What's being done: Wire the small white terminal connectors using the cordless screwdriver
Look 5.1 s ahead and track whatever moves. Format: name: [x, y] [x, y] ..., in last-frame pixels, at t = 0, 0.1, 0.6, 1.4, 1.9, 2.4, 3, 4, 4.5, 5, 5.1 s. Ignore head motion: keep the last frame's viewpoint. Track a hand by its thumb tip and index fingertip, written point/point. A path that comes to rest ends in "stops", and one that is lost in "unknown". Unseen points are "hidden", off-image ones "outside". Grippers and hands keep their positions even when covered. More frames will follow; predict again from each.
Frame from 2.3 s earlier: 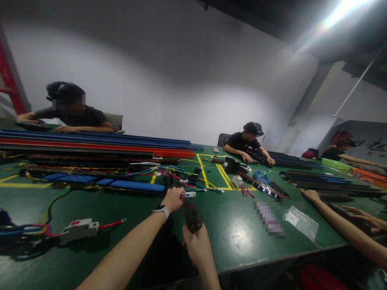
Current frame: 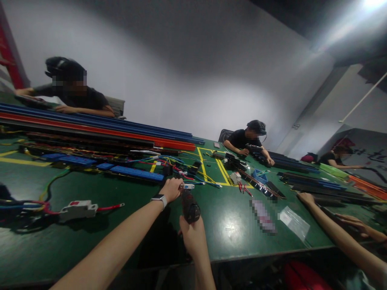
black cordless screwdriver: [190, 209] [190, 209] [188, 208] [187, 209] [188, 208] [190, 209] [220, 203] [226, 204] stops
small white terminal connector: [187, 186] [187, 187] [187, 185] [188, 186] [188, 186] [188, 186] [187, 185] [187, 185] [185, 179] stops
short red wire: hidden hidden hidden hidden hidden hidden hidden hidden hidden [229, 175] [214, 177]
left hand: [183, 187]/[183, 187] [182, 187]/[183, 187] [182, 187]/[182, 186] [182, 187]/[182, 186] [182, 187]/[183, 187] [182, 187]/[182, 187] [181, 186]/[182, 187] [182, 187]/[184, 184] [183, 182]/[183, 180] [182, 182]/[183, 176] [182, 182]/[184, 176]
right hand: [183, 216]/[183, 214] [182, 216]/[182, 215] [181, 216]/[181, 215] [181, 216]/[182, 215] [182, 216]/[183, 215] [183, 217]/[183, 214] [219, 210]/[224, 200] [236, 186]/[237, 184] unknown

